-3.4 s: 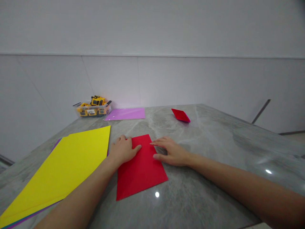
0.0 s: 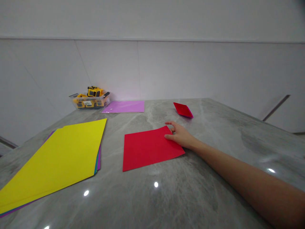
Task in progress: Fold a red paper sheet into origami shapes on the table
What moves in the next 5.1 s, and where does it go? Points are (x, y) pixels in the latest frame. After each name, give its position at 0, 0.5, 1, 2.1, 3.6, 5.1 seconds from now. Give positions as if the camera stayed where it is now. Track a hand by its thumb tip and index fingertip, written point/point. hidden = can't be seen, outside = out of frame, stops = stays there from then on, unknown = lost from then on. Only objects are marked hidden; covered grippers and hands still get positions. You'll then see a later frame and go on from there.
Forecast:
red paper sheet: (150, 148) (151, 148) (154, 148) (155, 151) (156, 150) (162, 145)
right hand: (166, 136)/(165, 124) (166, 136)/(164, 124) (171, 136)/(171, 121) (156, 149)/(150, 133) (154, 144)/(159, 122) (161, 138)/(165, 122)

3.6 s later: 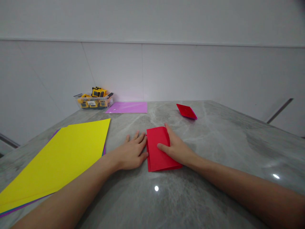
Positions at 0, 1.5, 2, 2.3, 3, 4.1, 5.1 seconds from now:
red paper sheet: (161, 150) (167, 146) (166, 149) (163, 151) (164, 153) stops
left hand: (148, 153)/(152, 136) (155, 155)/(158, 140) (158, 164)/(156, 154) (156, 162)/(152, 157) (151, 160)/(150, 148) (150, 161)/(149, 142) (150, 161)/(149, 142)
right hand: (159, 144)/(163, 122) (166, 138)/(169, 123) (169, 151)/(155, 138) (164, 155)/(153, 142) (163, 154)/(153, 146) (160, 155)/(150, 145) (160, 156)/(150, 146)

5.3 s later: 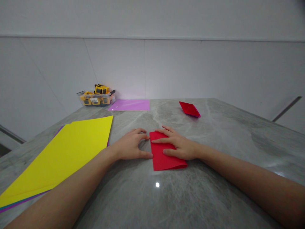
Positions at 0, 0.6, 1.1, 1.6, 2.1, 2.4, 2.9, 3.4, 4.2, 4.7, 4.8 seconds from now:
red paper sheet: (166, 151) (166, 150) (166, 150) (166, 151) (166, 151) (166, 150) (166, 151) (167, 150) (168, 146) (169, 143) (169, 143)
left hand: (153, 157)/(151, 139) (153, 157)/(151, 139) (154, 156)/(151, 139) (152, 156)/(153, 142) (152, 156)/(152, 142) (152, 156)/(154, 140) (162, 161)/(158, 136) (161, 162)/(155, 133) (166, 166)/(158, 135) (165, 166)/(158, 134) (164, 165)/(157, 133)
right hand: (163, 153)/(153, 143) (163, 154)/(153, 143) (163, 154)/(153, 142) (163, 154)/(153, 142) (163, 154)/(153, 142) (163, 153)/(153, 142) (163, 155)/(153, 141) (161, 156)/(154, 136) (164, 132)/(174, 122) (165, 132)/(170, 136) (166, 131)/(167, 137)

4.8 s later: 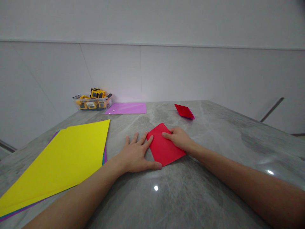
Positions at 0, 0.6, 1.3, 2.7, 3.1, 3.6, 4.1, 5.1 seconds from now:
red paper sheet: (165, 145) (149, 133) (149, 131) (153, 136) (153, 138) (151, 142) (151, 145) (151, 148)
left hand: (160, 168)/(153, 136) (145, 133)/(147, 131) (149, 132)/(149, 129) (153, 137)/(152, 133) (152, 137)/(153, 138) (153, 141)/(153, 142) (154, 144)/(153, 145) (154, 145)/(152, 148)
right hand: (162, 133)/(164, 139) (156, 136)/(164, 153) (154, 143)/(166, 158) (158, 147)/(169, 155) (158, 149)/(169, 156) (158, 143)/(171, 154) (160, 141)/(171, 150) (162, 136)/(175, 144)

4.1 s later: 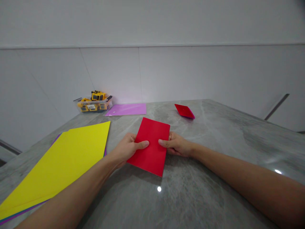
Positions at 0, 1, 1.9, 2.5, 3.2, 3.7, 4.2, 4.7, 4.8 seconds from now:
red paper sheet: (150, 146) (150, 149) (149, 149) (150, 149) (148, 154) (148, 157) (149, 159) (147, 165) (147, 167)
left hand: (153, 145)/(153, 146) (153, 146)/(152, 149) (153, 147)/(151, 150) (153, 145)/(150, 149) (151, 141)/(153, 146) (149, 137)/(153, 140) (149, 138)/(152, 141) (151, 138)/(152, 143) (152, 139)/(153, 142)
right hand: (159, 142)/(171, 151) (161, 137)/(174, 145) (162, 131)/(176, 141) (165, 124)/(174, 138) (162, 130)/(173, 146) (159, 138)/(170, 150) (162, 130)/(171, 147) (160, 136)/(172, 152) (160, 137)/(173, 152)

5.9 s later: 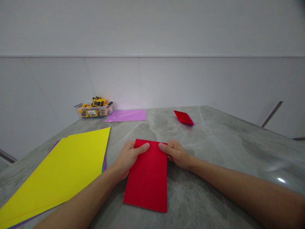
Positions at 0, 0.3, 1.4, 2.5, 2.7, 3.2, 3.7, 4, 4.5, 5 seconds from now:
red paper sheet: (148, 174) (148, 173) (152, 166) (151, 170) (151, 172) (163, 183) (167, 191) (168, 191) (164, 196) (162, 195)
left hand: (153, 146)/(153, 151) (153, 146)/(153, 151) (148, 141)/(148, 148) (145, 139)/(143, 152) (145, 137)/(142, 151) (152, 152)/(149, 160) (158, 163)/(155, 173) (158, 161)/(156, 170) (160, 152)/(150, 168) (158, 151)/(147, 165)
right hand: (159, 145)/(173, 157) (159, 145)/(172, 158) (161, 138)/(166, 152) (161, 140)/(165, 154) (160, 142)/(165, 155) (157, 144)/(163, 158) (156, 151)/(164, 162) (156, 151)/(164, 163) (154, 162)/(168, 172) (154, 161)/(170, 171)

